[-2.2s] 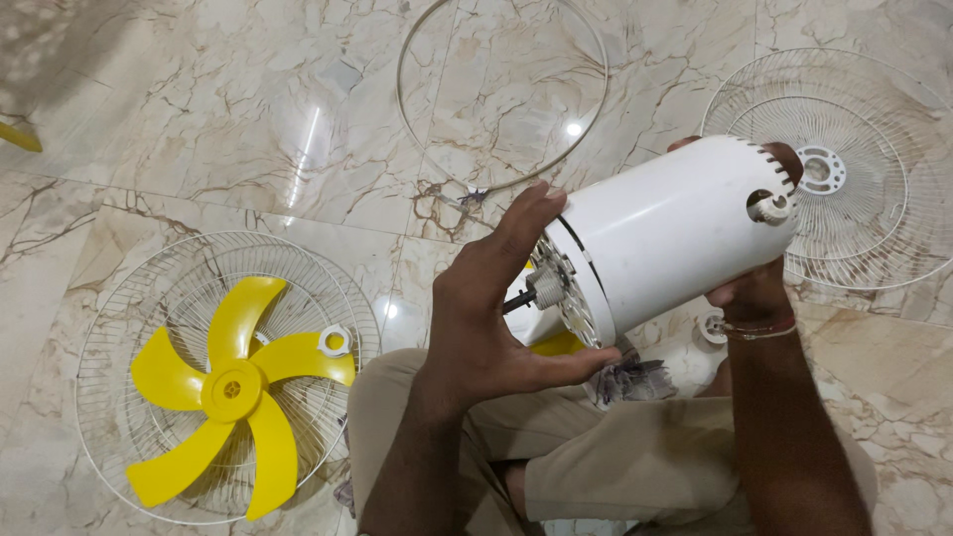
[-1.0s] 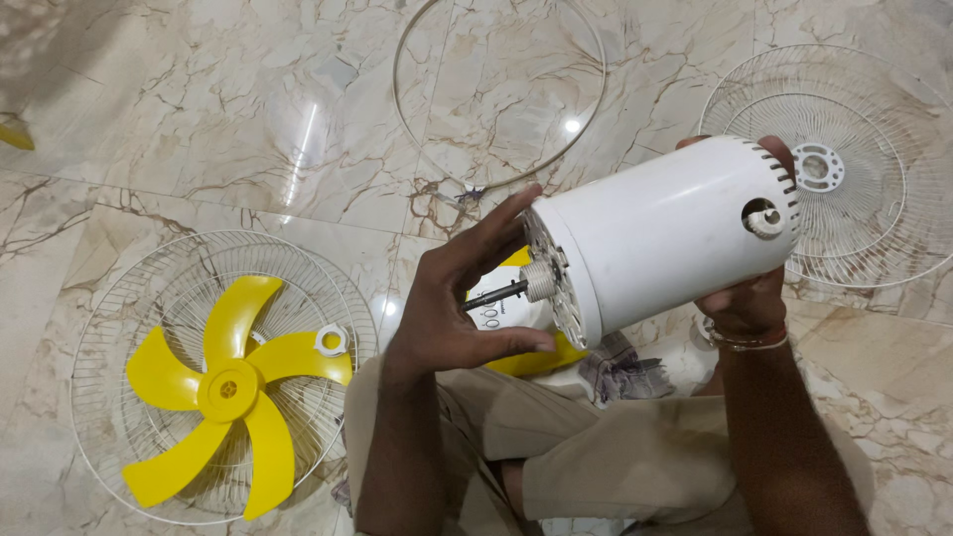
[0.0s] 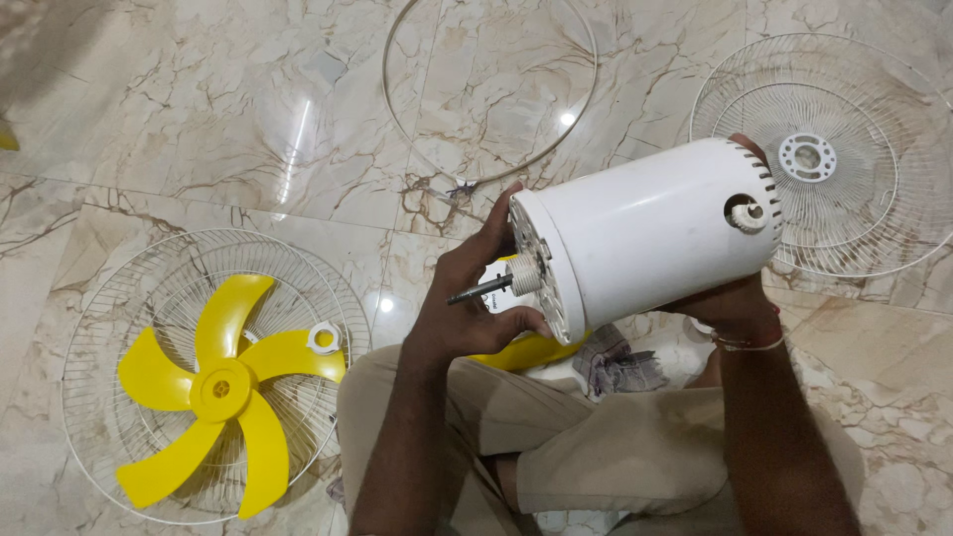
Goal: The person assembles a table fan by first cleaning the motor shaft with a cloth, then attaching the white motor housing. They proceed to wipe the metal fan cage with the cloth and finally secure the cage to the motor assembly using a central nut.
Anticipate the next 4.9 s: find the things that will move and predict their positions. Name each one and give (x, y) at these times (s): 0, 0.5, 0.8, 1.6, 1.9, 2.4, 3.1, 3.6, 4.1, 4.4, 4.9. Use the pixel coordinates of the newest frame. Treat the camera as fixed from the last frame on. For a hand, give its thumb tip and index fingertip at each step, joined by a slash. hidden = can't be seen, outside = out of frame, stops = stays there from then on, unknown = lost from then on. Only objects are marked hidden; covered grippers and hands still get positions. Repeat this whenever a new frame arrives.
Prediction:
white table fan body with yellow base: (637, 241) (637, 243) (643, 246) (644, 256) (641, 258) (620, 217) (584, 230) (587, 231) (596, 227) (601, 227) (590, 224)
left hand: (557, 335)/(509, 186) (560, 337)/(496, 198) (562, 351)/(508, 194) (593, 368)/(522, 195) (593, 375)/(533, 196) (609, 371)/(512, 201) (529, 350)/(525, 167) (545, 346)/(530, 173) (548, 348)/(533, 132) (549, 331)/(537, 142) (513, 341)/(518, 130)
right hand: (676, 335)/(714, 194) (676, 337)/(710, 195) (687, 329)/(734, 169) (699, 310)/(739, 166) (704, 308)/(725, 167) (721, 241)/(736, 140) (599, 340)/(670, 173) (589, 359)/(665, 171) (642, 284)/(695, 129) (662, 220)/(669, 139) (611, 363)/(699, 163)

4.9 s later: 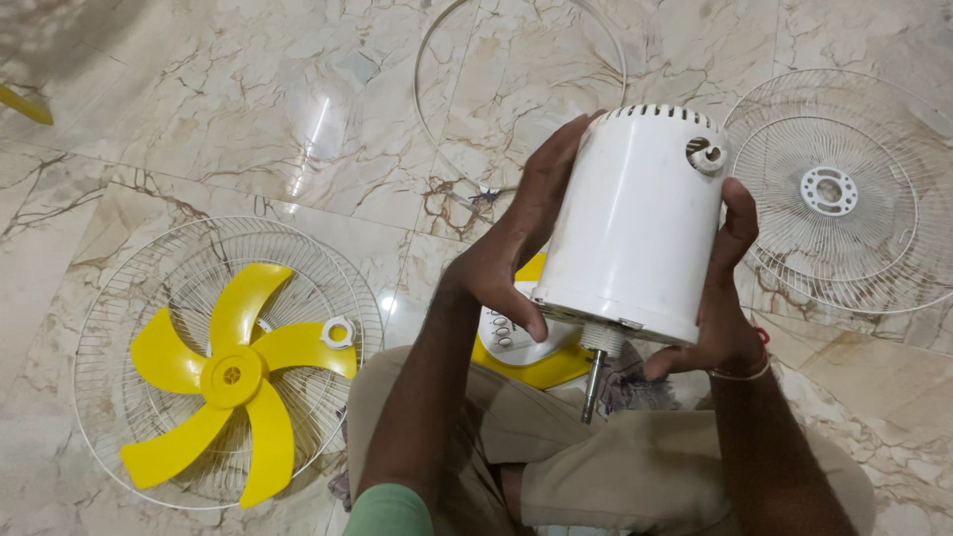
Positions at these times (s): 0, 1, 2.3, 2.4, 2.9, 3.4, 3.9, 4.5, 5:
white table fan body with yellow base: (628, 235) (631, 234) (635, 226) (636, 224) (636, 227) (629, 230) (669, 249) stops
left hand: (543, 345)/(564, 140) (576, 349)/(552, 152) (543, 316)/(570, 264) (549, 318)/(580, 261) (554, 332)/(574, 232) (568, 326)/(569, 149) (550, 276)/(551, 254) (582, 326)/(561, 228) (577, 324)/(561, 228)
right hand: (639, 373)/(740, 185) (735, 219)/(669, 172) (742, 193)/(681, 173) (740, 193)/(678, 172) (742, 196)/(681, 168) (656, 250)/(706, 190) (719, 303)/(790, 137) (738, 309)/(775, 149) (731, 298)/(747, 161)

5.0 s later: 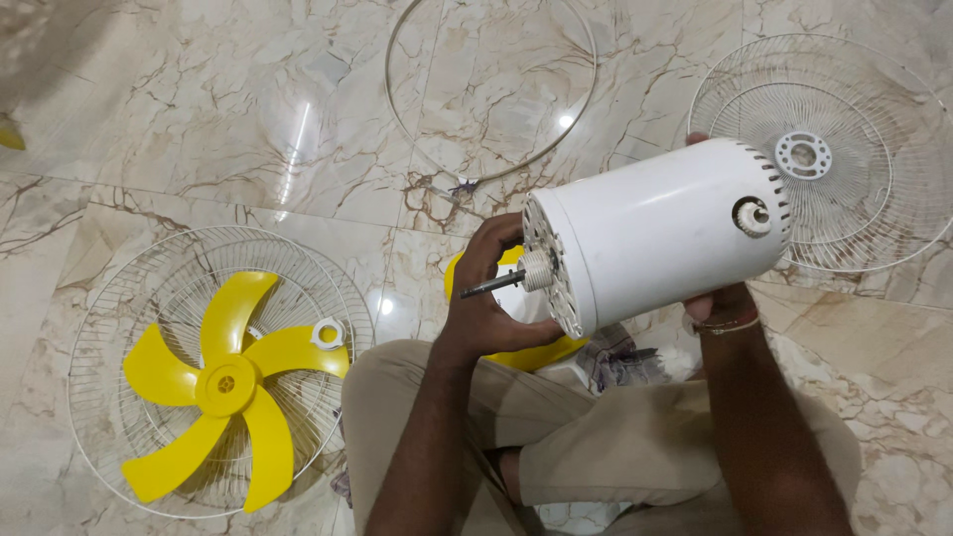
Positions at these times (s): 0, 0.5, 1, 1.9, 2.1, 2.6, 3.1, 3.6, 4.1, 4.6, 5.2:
white table fan body with yellow base: (648, 241) (658, 254) (663, 252) (663, 262) (662, 259) (652, 256) (653, 250) (651, 229) (626, 215) (603, 287) (661, 282)
grey checked cloth: (622, 363) (622, 363) (622, 363) (622, 363) (622, 363) (622, 363) (622, 363) (622, 363) (645, 325) hidden outside
left hand: (559, 318)/(535, 223) (572, 339)/(556, 243) (583, 340)/(528, 210) (595, 383)/(571, 217) (613, 372)/(573, 218) (562, 352)/(514, 206) (574, 321)/(532, 214) (578, 313)/(573, 247) (495, 241)/(486, 192) (691, 342)/(650, 220) (679, 321)/(648, 241)
right hand: (707, 282)/(718, 141) (658, 296)/(656, 166) (788, 320)/(761, 141) (803, 252)/(707, 172) (798, 238)/(707, 177) (783, 266)/(703, 168) (790, 254)/(707, 168) (650, 270)/(659, 262) (633, 311)/(637, 307) (669, 281)/(660, 220) (787, 300)/(805, 230)

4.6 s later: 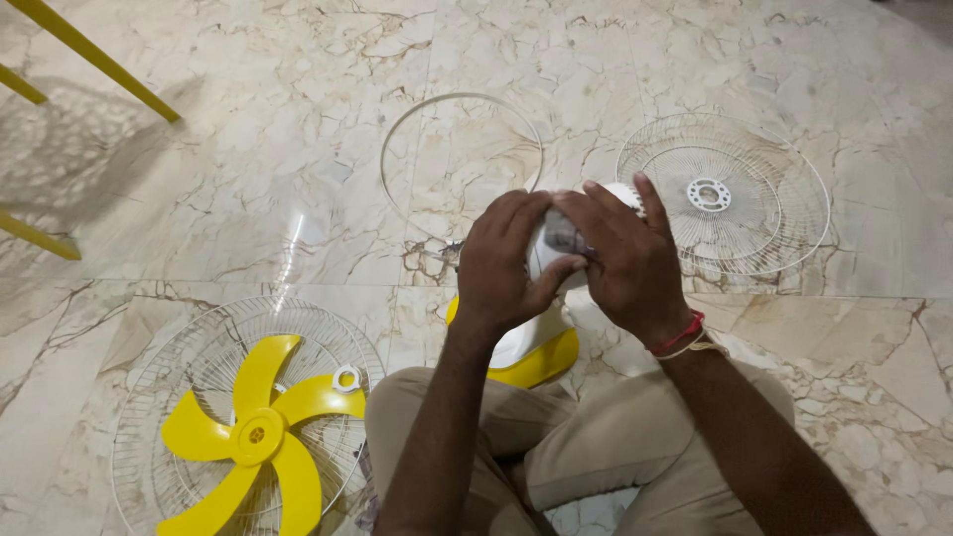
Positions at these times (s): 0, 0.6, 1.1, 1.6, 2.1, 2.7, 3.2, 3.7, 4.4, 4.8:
white table fan body with yellow base: (545, 261) (581, 251) (580, 249) (586, 261) (590, 241) (595, 229) (589, 229) (586, 231) (560, 245) (491, 237)
grey checked cloth: (564, 234) (704, 267) (708, 224) (698, 236) (618, 301) (638, 248) (601, 279) (565, 301) (575, 341) (579, 359)
left hand: (596, 266)/(554, 193) (593, 265)/(560, 214) (590, 255)/(559, 209) (594, 269)/(568, 218) (585, 243)/(559, 208) (583, 244)/(558, 202) (585, 248)/(552, 205) (581, 247)/(553, 205) (568, 299)/(558, 287) (485, 257)/(471, 230)
right hand: (581, 241)/(563, 197) (664, 252)/(655, 203) (630, 203)/(619, 180) (682, 221)/(641, 179) (651, 256)/(633, 224) (657, 225)/(622, 197) (620, 220)/(588, 212) (569, 272)/(550, 282) (555, 314)/(555, 306) (568, 350)/(563, 347)

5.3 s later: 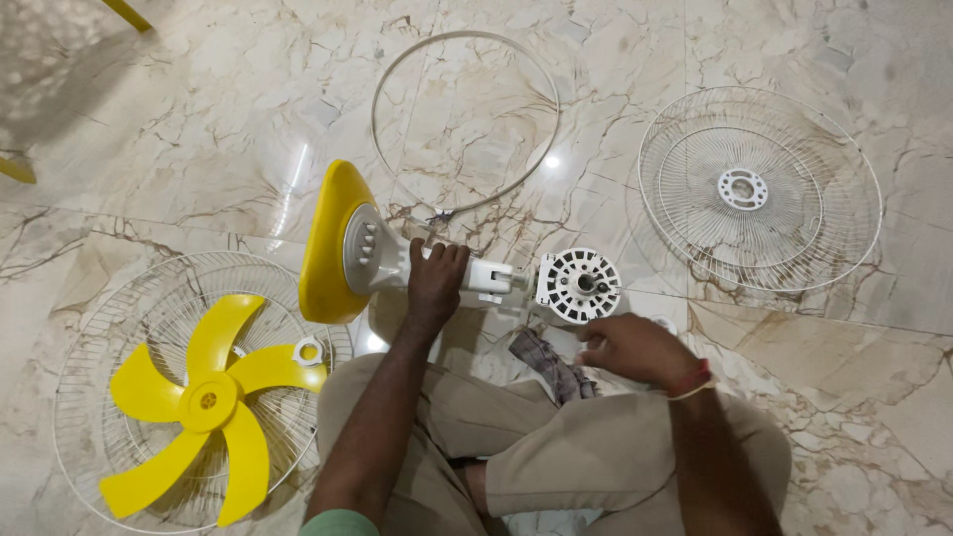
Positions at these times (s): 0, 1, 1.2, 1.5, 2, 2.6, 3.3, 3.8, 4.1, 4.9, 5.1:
white table fan body with yellow base: (484, 278) (493, 280) (487, 278) (492, 290) (445, 298) stops
grey checked cloth: (551, 365) (551, 365) (551, 365) (551, 365) (551, 365) (537, 369) (570, 317) (432, 302) (505, 219) (665, 208) (670, 342)
white wire rear fan grille with hub ring: (742, 189) (742, 189) (742, 189) (729, 179) (594, 256) (528, 213) (571, 288) (585, 289) (574, 291) stops
left hand: (446, 275)/(462, 256) (479, 301)/(480, 252) (480, 292)/(469, 250) (482, 279)/(470, 251) (387, 292)/(446, 242) (398, 304)/(403, 242) (420, 296)/(445, 251) (446, 318)/(458, 249) (444, 330)/(461, 247) (434, 332)/(465, 250) (436, 334)/(463, 249)
right hand: (580, 361)/(580, 339) (683, 257)/(709, 238) (771, 273)/(798, 288) (754, 267)/(759, 268) (764, 274)/(744, 255) (561, 371)/(562, 365) (582, 352)/(577, 316) (476, 273)/(451, 244) (534, 237)/(526, 215) (716, 203)/(726, 208) (696, 365)/(709, 345)

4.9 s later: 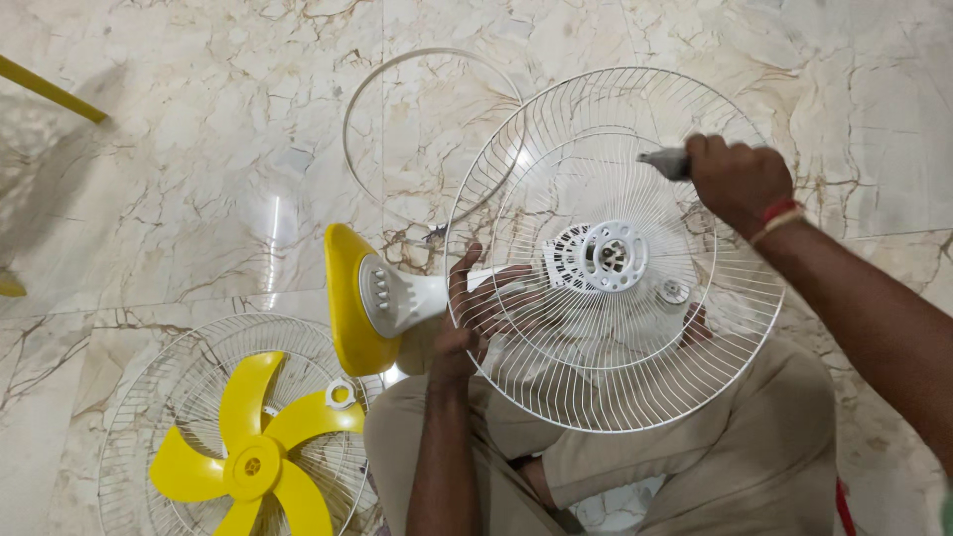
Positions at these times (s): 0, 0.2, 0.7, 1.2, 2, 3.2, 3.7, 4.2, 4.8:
grey checked cloth: (669, 162) (696, 287) (503, 370) (562, 373) (597, 135) (469, 252) (644, 206) (666, 250) (922, 401)
white wire rear fan grille with hub ring: (612, 256) (608, 260) (615, 267) (617, 268) (647, 313) (600, 395) (593, 378) (590, 379) (582, 329)
left hand: (473, 330)/(476, 247) (473, 332)/(474, 246) (465, 312)/(468, 243) (464, 316)/(470, 242) (489, 331)/(487, 249) (467, 294)/(469, 280) (461, 296)/(450, 278) (437, 298)/(448, 288) (299, 440)/(345, 328)
right hand: (700, 151)/(709, 154) (713, 308)/(720, 286) (499, 365)/(508, 372) (564, 367)/(545, 354) (596, 82)/(606, 110) (470, 242)/(503, 243) (655, 170)/(667, 196) (674, 190)/(671, 203) (893, 288)/(821, 265)

